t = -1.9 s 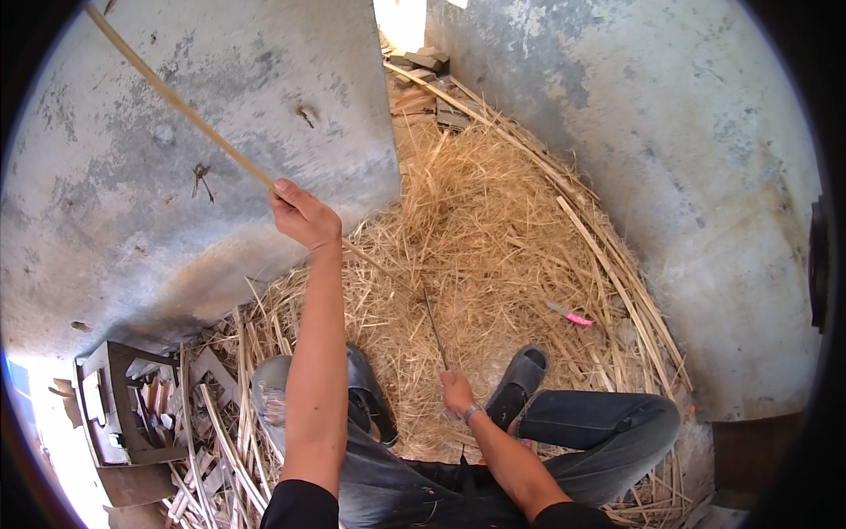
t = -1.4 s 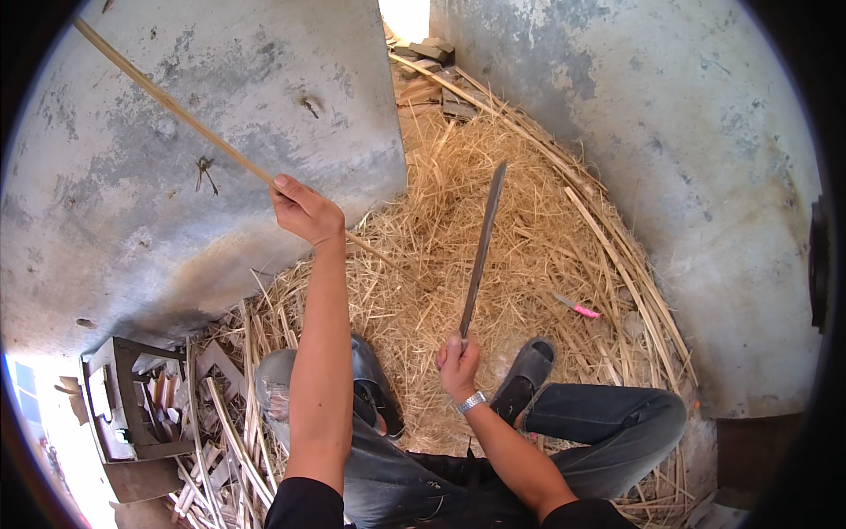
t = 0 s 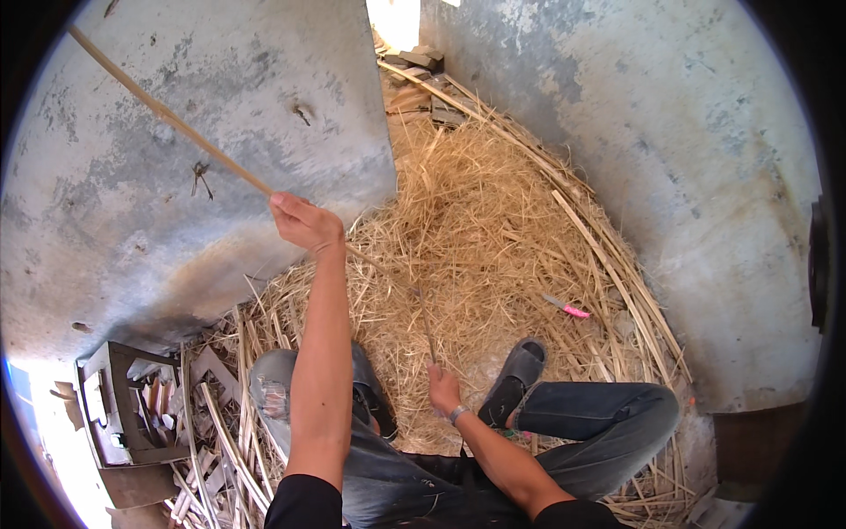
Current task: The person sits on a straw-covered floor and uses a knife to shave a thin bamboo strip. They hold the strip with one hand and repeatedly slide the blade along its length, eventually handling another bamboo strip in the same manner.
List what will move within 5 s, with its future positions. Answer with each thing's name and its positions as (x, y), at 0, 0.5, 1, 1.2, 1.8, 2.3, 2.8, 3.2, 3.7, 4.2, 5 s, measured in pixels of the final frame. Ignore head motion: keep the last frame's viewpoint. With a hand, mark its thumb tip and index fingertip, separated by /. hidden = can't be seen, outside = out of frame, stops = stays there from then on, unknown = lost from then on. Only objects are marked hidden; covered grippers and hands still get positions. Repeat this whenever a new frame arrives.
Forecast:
bamboo strip with dark stain: (270, 193) (304, 176) (317, 178) (319, 189) (333, 192) (315, 197) (140, 256) (365, 403) (377, 397) (405, 422) (410, 421)
long machete: (430, 337) (437, 289) (430, 328) (422, 318) (424, 326) (438, 333) (500, 279) (597, 279) (571, 327) (629, 339) (601, 294)
left hand: (271, 194)/(300, 204) (309, 179)/(329, 193) (325, 185)/(348, 194) (306, 190)/(340, 208) (308, 191)/(351, 223) (292, 198)/(343, 229) (112, 269)/(174, 265) (190, 432)/(212, 434) (227, 449)/(241, 446) (246, 446)/(264, 448) outside/(454, 510)
right hand: (433, 363)/(438, 377) (436, 333)/(434, 358) (432, 350)/(434, 367) (422, 350)/(427, 368) (422, 351)/(427, 371) (438, 356)/(442, 372) (476, 303)/(476, 320) (573, 284)/(556, 278) (509, 375)/(515, 368) (559, 421)/(549, 383) (566, 331)/(557, 326)

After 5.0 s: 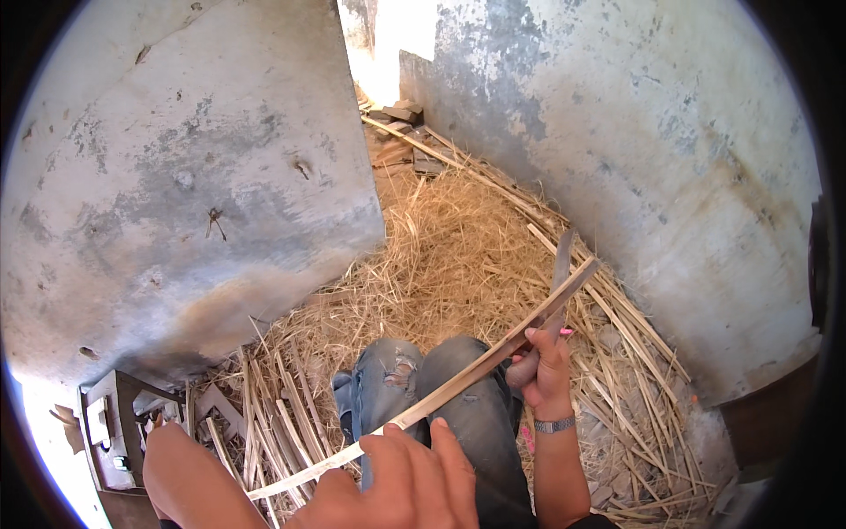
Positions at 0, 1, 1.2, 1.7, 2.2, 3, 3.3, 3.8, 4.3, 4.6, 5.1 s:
bamboo strip with dark stain: (403, 421) (423, 422) (430, 422) (441, 387) (438, 396) (434, 395) (429, 386) (424, 384) (433, 373) (441, 377) (433, 387)
long machete: (558, 294) (607, 381) (621, 374) stops
small pink-handled knife: (563, 332) (563, 332) (563, 332) (552, 337) (554, 349) (525, 293) (488, 326) (466, 339) (450, 371) (470, 367) (475, 349)
left hand: (404, 492)/(428, 433) (412, 441)/(398, 447) (423, 435)/(410, 440) (440, 396)/(424, 421) (443, 397)/(431, 420) (439, 389)/(426, 407) (431, 387)/(427, 406) (427, 380)/(429, 402) (432, 386)/(436, 400) (439, 387)/(438, 384) (432, 403)/(424, 403)
right hand: (532, 329)/(525, 327) (565, 369)/(583, 371) (550, 343)/(558, 335) (552, 348)/(556, 335) (551, 355)/(560, 349) (520, 306)/(528, 326) (482, 346)/(496, 363) (470, 349)/(488, 362) (463, 362)/(483, 371) (474, 370)/(491, 375) (463, 368)/(491, 369)

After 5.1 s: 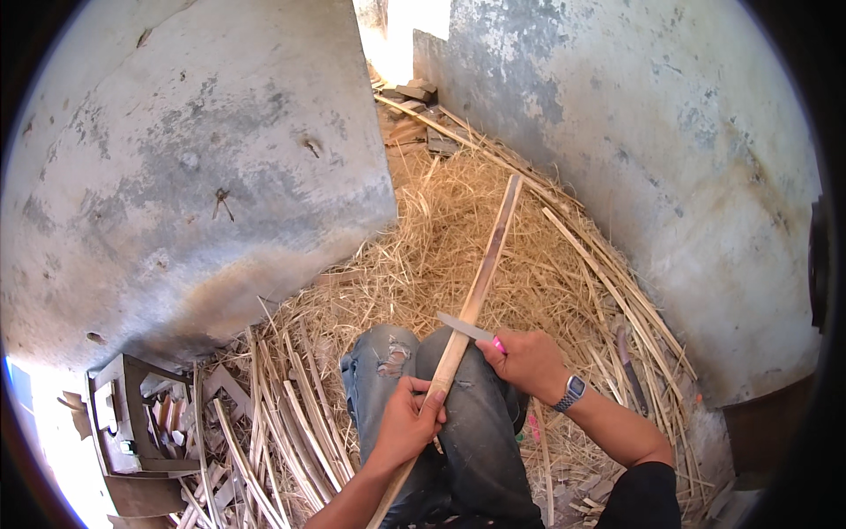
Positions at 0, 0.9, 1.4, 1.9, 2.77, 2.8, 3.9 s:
bamboo strip with dark stain: (444, 374) (442, 372) (436, 394) (411, 428) (400, 446) (402, 448) (419, 446)
small pink-handled knife: (489, 339) (468, 373) (487, 335) (507, 302) (524, 246) (528, 245) (626, 371)
left hand: (443, 392)/(434, 391) (443, 388)/(433, 391) (433, 413)/(422, 413) (401, 451)/(397, 445) (388, 473)/(384, 467) (389, 475)/(385, 468) (395, 477)/(393, 473)
right hand: (476, 356)/(503, 359) (473, 367)/(501, 364) (482, 343)/(509, 346) (504, 308)/(529, 319) (508, 267)/(531, 282) (509, 265)/(531, 282) (621, 381)/(626, 379)

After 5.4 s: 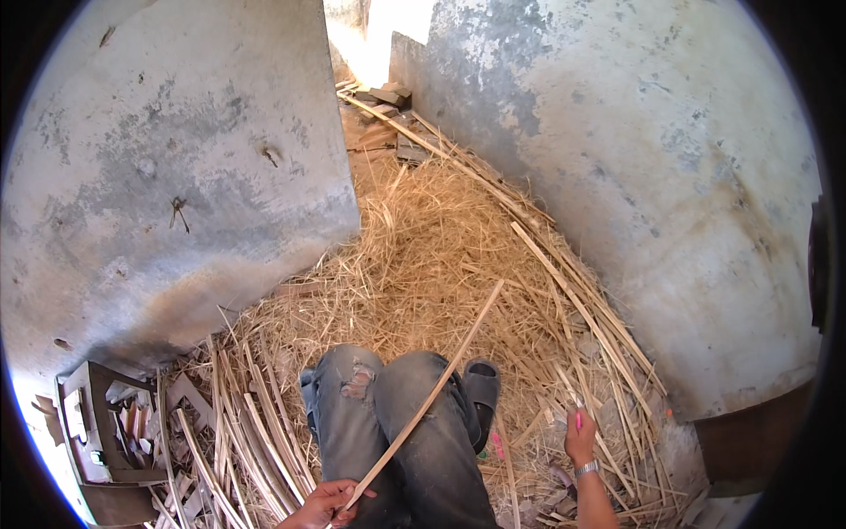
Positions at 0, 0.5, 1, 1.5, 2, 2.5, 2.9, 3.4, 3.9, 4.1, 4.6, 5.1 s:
bamboo strip with dark stain: (370, 476) (370, 476) (370, 475) (371, 476) (385, 466) (401, 443) (410, 424) (408, 426) (403, 424) (406, 421) (404, 427) (398, 430)
small pink-handled knife: (578, 415) (503, 287) (492, 302) (457, 347) (455, 328) (465, 309) (423, 393) (431, 386) (420, 402) (445, 355) (724, 477) (697, 406)
left hand: (356, 499)/(370, 492) (350, 487)/(361, 492) (353, 485)/(368, 489) (356, 485)/(374, 488) (375, 490)/(394, 485) (389, 458)/(415, 457) (398, 428)/(426, 430) (398, 426)/(427, 426) (393, 437)/(420, 431) (394, 438)/(421, 429) (397, 441)/(422, 430) (388, 452)/(412, 435)
right hand: (572, 414)/(572, 421) (510, 299)/(519, 311) (499, 306)/(513, 319) (474, 333)/(490, 339) (461, 338)/(478, 344) (456, 345)/(475, 348) (442, 379)/(461, 384) (433, 398)/(453, 401) (436, 390)/(455, 394) (447, 371)/(466, 378) outside/(681, 488) (695, 464)/(640, 460)

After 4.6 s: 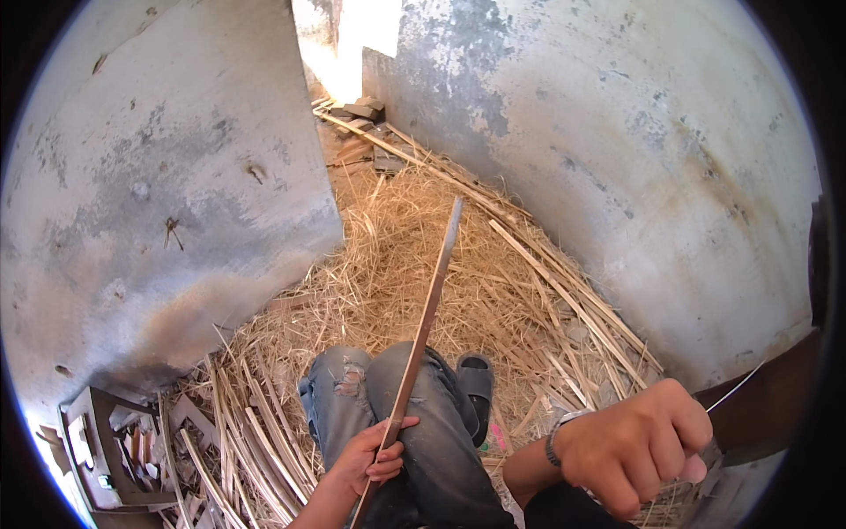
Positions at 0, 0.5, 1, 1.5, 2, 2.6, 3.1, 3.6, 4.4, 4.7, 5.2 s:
bamboo strip with dark stain: (397, 417) (391, 421) (384, 447) (384, 460) stops
small pink-handled knife: (709, 410) (645, 330) (442, 352) (433, 359) (432, 332) (464, 271) (455, 277) (455, 275) (452, 301) (453, 311) (456, 265)
left hand: (392, 431)/(415, 419) (384, 443)/(405, 425) (370, 469)/(391, 462) (363, 483)/(381, 478) (363, 482)/(380, 476) (367, 483)/(382, 479) (368, 485)/(379, 480) (370, 483)/(385, 480) (367, 486)/(379, 480) (363, 487)/(377, 480) (366, 479)/(384, 477)
right hand: (705, 469)/(666, 428) (653, 380)/(605, 392) (443, 360)/(455, 349) (439, 355)/(462, 355) (437, 324)/(463, 326) (468, 275)/(485, 289) (458, 277)/(469, 290) (458, 280)/(469, 292) (457, 307)/(469, 320) (455, 323)/(467, 337) (452, 278)/(462, 290)

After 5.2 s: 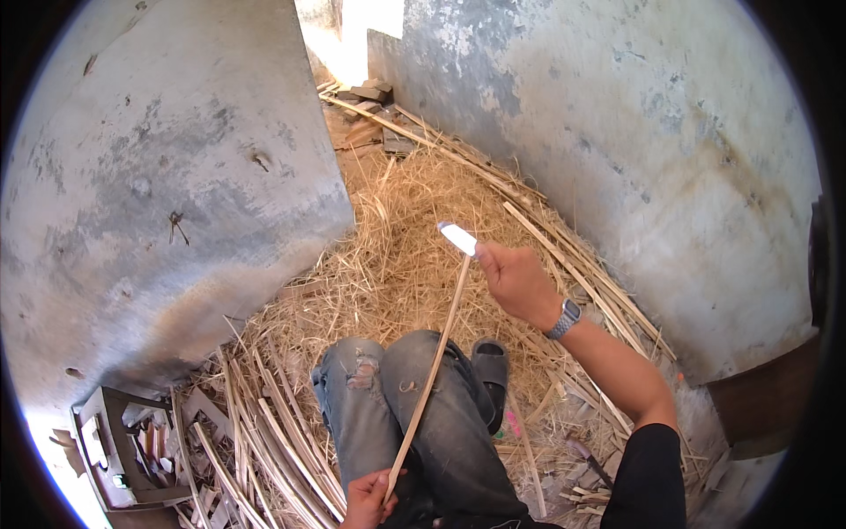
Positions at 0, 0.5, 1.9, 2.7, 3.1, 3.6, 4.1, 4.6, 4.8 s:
bamboo strip with dark stain: (399, 459) (396, 452) (418, 419) (420, 422) (418, 423) (416, 421) (419, 408) stops
small pink-handled knife: (476, 250) (443, 339) (469, 325) (459, 309) (455, 343) (442, 366) (431, 377) (464, 308) (433, 396)
left hand: (382, 472)/(400, 469) (382, 480)/(399, 471) (418, 447)/(408, 434) (419, 449)/(421, 432) (413, 450)/(415, 430) (409, 448)/(414, 427) (418, 431)/(423, 413) stops
right hand: (472, 264)/(483, 276) (453, 334)/(472, 340) (475, 325)/(489, 335) (467, 311)/(477, 324) (460, 347)/(474, 359) (451, 367)/(461, 370) (441, 374)/(454, 375) (456, 333)/(471, 341) (439, 389)/(460, 393)

